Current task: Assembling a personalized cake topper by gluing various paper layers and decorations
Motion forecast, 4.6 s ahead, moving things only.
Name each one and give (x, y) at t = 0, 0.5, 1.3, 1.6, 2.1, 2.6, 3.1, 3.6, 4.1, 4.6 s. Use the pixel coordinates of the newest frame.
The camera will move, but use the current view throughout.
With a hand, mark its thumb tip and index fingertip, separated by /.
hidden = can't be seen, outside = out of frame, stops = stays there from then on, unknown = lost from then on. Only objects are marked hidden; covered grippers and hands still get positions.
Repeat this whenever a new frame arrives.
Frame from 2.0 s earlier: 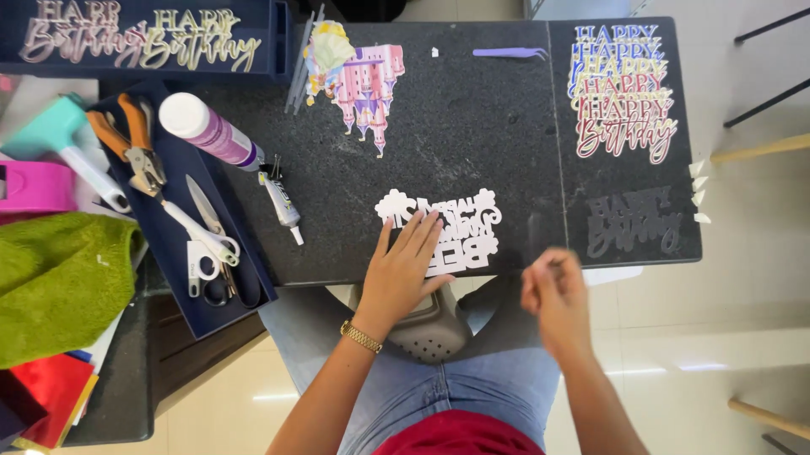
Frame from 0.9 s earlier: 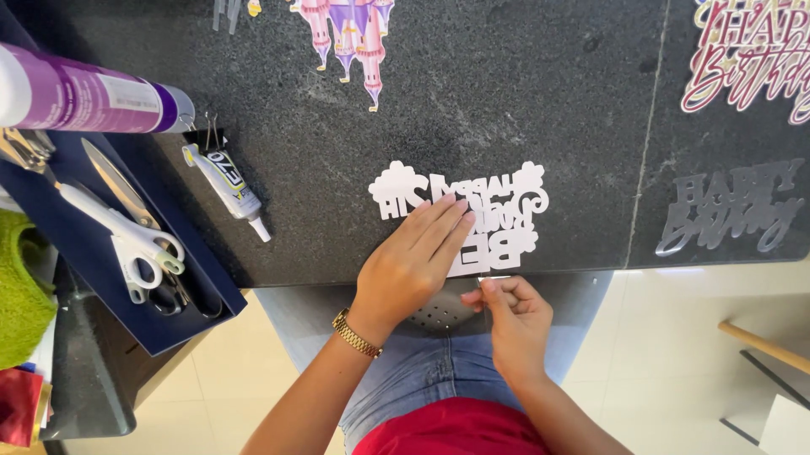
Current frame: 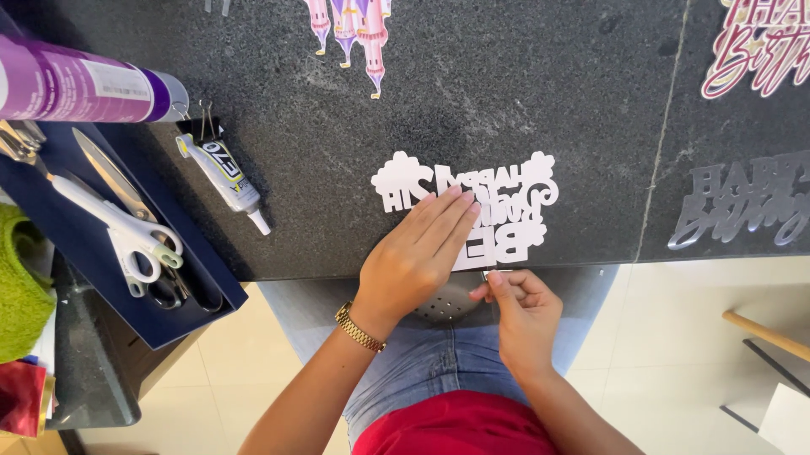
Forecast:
right hand: (493, 272)/(488, 282) (492, 272)/(489, 280) (490, 272)/(486, 281) (490, 271)/(486, 281) (490, 270)/(486, 280) (490, 270)/(486, 280) (491, 270)/(487, 279) (490, 269)/(486, 278) (491, 269)/(487, 278) (497, 284)/(491, 255)

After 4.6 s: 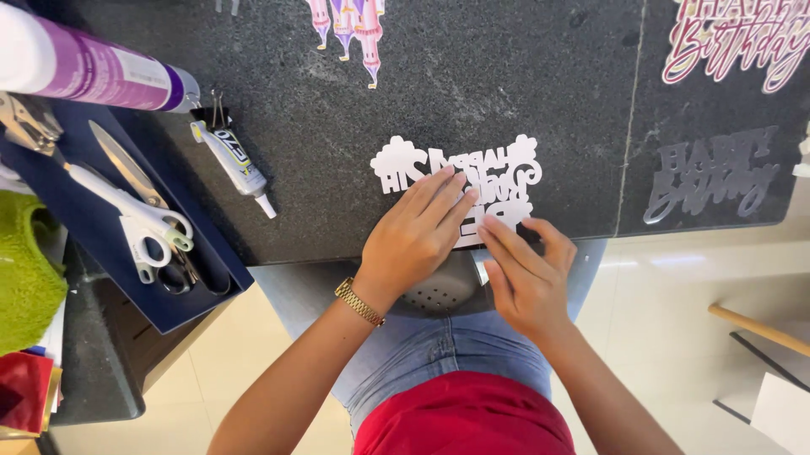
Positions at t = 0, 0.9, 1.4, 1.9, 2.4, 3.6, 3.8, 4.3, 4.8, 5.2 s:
pink and white Happy 12th Birthday Bee paper topper: (458, 191) (459, 215) (470, 287) (549, 314) outside (661, 254) (464, 250) (425, 202) (427, 188) (429, 187)
clear acrylic stick: (482, 259) (492, 294) (532, 370) (382, 308) hidden hidden (570, 256) (499, 197) (494, 183) (495, 181)
left hand: (461, 210)/(475, 191) (484, 271)/(485, 216) (451, 322)/(469, 314) (465, 352)/(463, 322) (435, 412)/(468, 302) (554, 394)/(526, 300) (257, 327)/(235, 235) (412, 228)/(406, 185) (422, 219)/(425, 194) (421, 216)/(425, 188)
right hand: (487, 256)/(480, 230) (533, 270)/(529, 253) (551, 273)/(543, 257) (601, 322)/(596, 318) outside (615, 324)/(622, 312) (558, 269)/(551, 277) (494, 231)/(479, 226) (472, 219)/(469, 199) (468, 217)/(468, 192)

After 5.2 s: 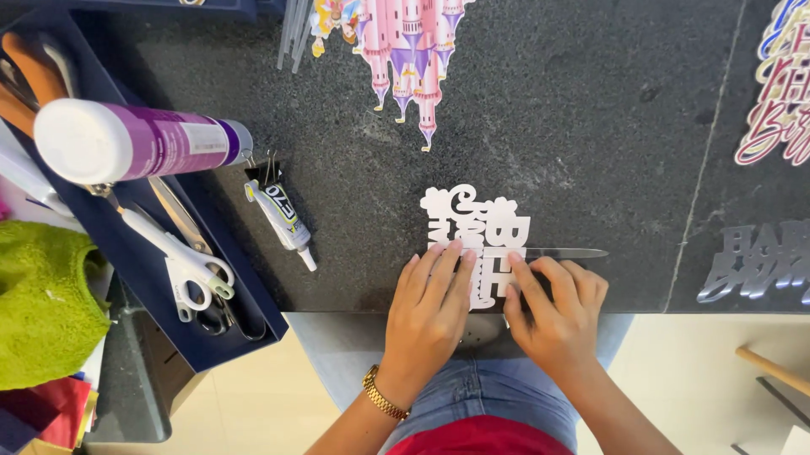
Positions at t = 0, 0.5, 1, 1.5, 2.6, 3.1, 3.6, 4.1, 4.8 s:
pink and white Happy 12th Birthday Bee paper topper: (475, 250) (475, 252) (473, 250) (473, 281) (472, 264) (472, 257) (473, 257) (462, 285) (473, 399)
clear acrylic stick: (544, 253) (546, 254) (544, 252) (547, 274) (542, 258) (538, 258) (548, 259) (538, 293) outside
left hand: (464, 282)/(472, 254) (468, 282)/(473, 256) (467, 275)/(473, 252) (448, 293)/(460, 269) (501, 309)/(481, 258) (502, 306)/(480, 257) (508, 308)/(481, 256) (425, 358)/(442, 332) outside/(491, 419)
right hand: (512, 282)/(513, 257) (533, 288)/(514, 255) (506, 282)/(491, 254) (574, 277)/(576, 247) (536, 262)/(531, 258) (537, 258)/(532, 252) (520, 278)/(516, 265) (537, 334)/(520, 340) outside

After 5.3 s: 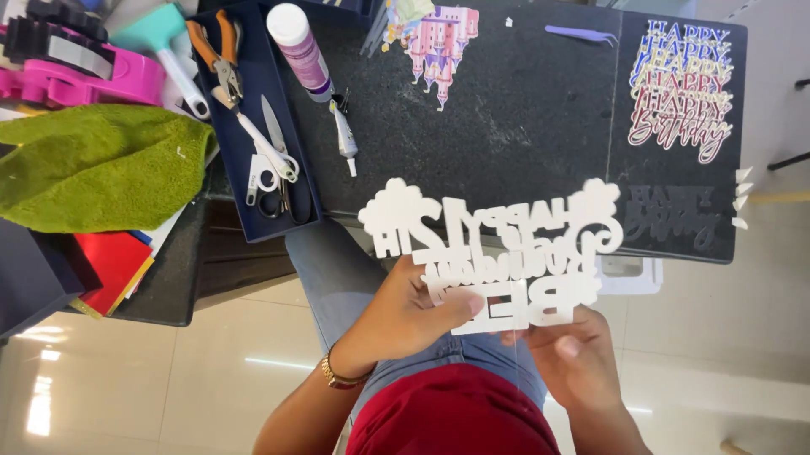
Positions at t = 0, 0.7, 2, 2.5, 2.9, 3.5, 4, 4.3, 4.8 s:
pink and white Happy 12th Birthday Bee paper topper: (494, 254) (511, 267) (501, 272) (555, 310) (574, 340) (572, 340) (459, 215) (479, 227) (470, 215)
clear acrylic stick: (519, 339) (521, 355) (510, 353) (424, 209) (424, 241) (429, 234) hidden hidden hidden
left hand: (479, 298)/(484, 298) (495, 306)/(489, 343) (481, 309)/(433, 343) (497, 338)/(526, 302) (502, 381)/(552, 344) (496, 363)/(538, 345) (466, 250)/(472, 220) (483, 258)/(488, 227) (481, 242)/(482, 215)
right hand: (558, 342)/(526, 324) (526, 357)/(516, 340) (617, 320)/(565, 270) (616, 307)/(574, 277) (681, 351)/(610, 277) (658, 356)/(534, 300) (523, 341)/(541, 272) (482, 318)/(507, 240) (495, 331)/(529, 249)

